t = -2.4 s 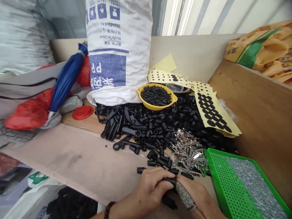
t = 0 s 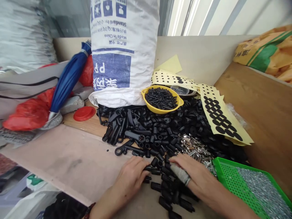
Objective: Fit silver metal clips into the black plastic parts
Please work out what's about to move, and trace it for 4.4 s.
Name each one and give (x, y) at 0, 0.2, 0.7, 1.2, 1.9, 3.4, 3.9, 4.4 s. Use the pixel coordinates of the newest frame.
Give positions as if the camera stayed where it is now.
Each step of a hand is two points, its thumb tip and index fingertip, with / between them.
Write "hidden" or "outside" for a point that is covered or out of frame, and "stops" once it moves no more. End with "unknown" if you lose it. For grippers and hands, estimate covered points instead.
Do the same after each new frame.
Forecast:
left hand: (147, 170)/(151, 169) (145, 166)/(150, 164) (169, 160)/(169, 163) (171, 162)/(168, 161) (171, 163)/(172, 162) (160, 133)/(160, 134) (150, 109)/(154, 100) (166, 116)/(166, 118)
right hand: (181, 170)/(169, 167) (194, 159)/(180, 154) (196, 149)/(181, 143) (201, 154)/(184, 146) (200, 155)/(183, 147) (172, 153)/(173, 155) (175, 115)/(166, 103) (168, 108)/(165, 96)

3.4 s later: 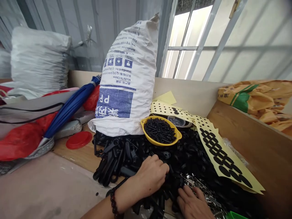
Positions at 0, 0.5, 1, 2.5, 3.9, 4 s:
left hand: (163, 174)/(164, 175) (152, 142)/(157, 133) (170, 153)/(170, 155) (154, 124)/(153, 123) unknown
right hand: (179, 204)/(181, 207) (178, 151)/(168, 136) (170, 142)/(167, 128) (161, 128)/(161, 123) (166, 143)/(159, 127) (164, 142)/(159, 126)

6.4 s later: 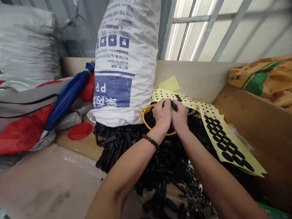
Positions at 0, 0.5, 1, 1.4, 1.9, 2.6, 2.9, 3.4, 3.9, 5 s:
handful of black plastic pins: (172, 106) (196, 185) (192, 186) (187, 177) (193, 202) (189, 199) stops
left hand: (167, 103)/(170, 103) (182, 165)/(184, 159) unknown
right hand: (168, 106)/(166, 105) (187, 174)/(181, 164) (182, 175)/(178, 170) (174, 164)/(174, 159) (185, 173)/(178, 162) outside/(188, 207) outside outside/(190, 216) outside/(193, 215) outside

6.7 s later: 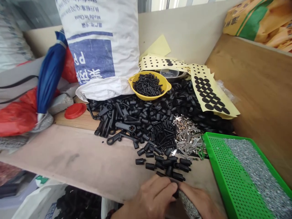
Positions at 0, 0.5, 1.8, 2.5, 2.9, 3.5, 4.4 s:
black plastic socket: hidden hidden (164, 141) (158, 145) (154, 147) (152, 144) (164, 141)
left hand: (169, 194)/(179, 187) (160, 170)/(166, 169) (158, 146)/(166, 139) (163, 153)/(166, 157) (152, 142)/(156, 145) (150, 145)/(154, 143) (165, 145)/(170, 136)
right hand: (184, 203)/(176, 204) (197, 164)/(177, 156) (183, 147)/(172, 144) (181, 140)/(172, 140) (184, 136)/(172, 131) (179, 130)/(171, 129) (191, 147)/(172, 139)

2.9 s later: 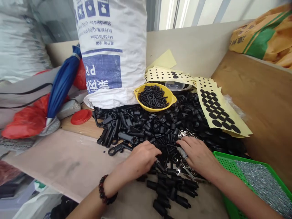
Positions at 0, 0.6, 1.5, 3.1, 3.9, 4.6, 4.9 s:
black plastic socket: (158, 163) (156, 160) (169, 158) (178, 183) hidden hidden hidden
black plastic socket: hidden hidden hidden hidden (148, 164) (147, 161) (154, 164)
left hand: (156, 157)/(161, 161) (154, 161)/(158, 159) (170, 163)/(175, 153) (177, 187)/(182, 181) (143, 170)/(150, 168) (147, 164)/(149, 160) (156, 168)/(157, 165)
right hand: (191, 153)/(178, 146) (185, 146)/(176, 145) (199, 169)/(177, 157) unknown

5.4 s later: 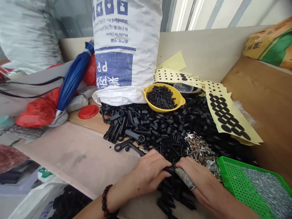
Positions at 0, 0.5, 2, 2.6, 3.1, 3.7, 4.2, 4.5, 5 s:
black plastic socket: (170, 170) (170, 175) (155, 171) hidden hidden hidden hidden hidden hidden
black plastic socket: hidden hidden hidden hidden hidden (156, 152) (167, 160) (171, 167) (172, 175)
left hand: (170, 173)/(173, 171) (174, 177)/(175, 176) (157, 173)/(159, 172) (147, 158)/(149, 158) (152, 152)/(149, 154) (154, 155)/(153, 154) (166, 165)/(168, 163) (169, 171)/(172, 168) (173, 178)/(173, 177)
right hand: (187, 175)/(177, 179) (187, 185)/(180, 192) (192, 173)/(179, 166) (202, 166)/(186, 158) (196, 158)/(183, 152) (181, 158)/(169, 154) (187, 166)/(171, 158) (186, 172)/(181, 179) (183, 181)/(178, 187)

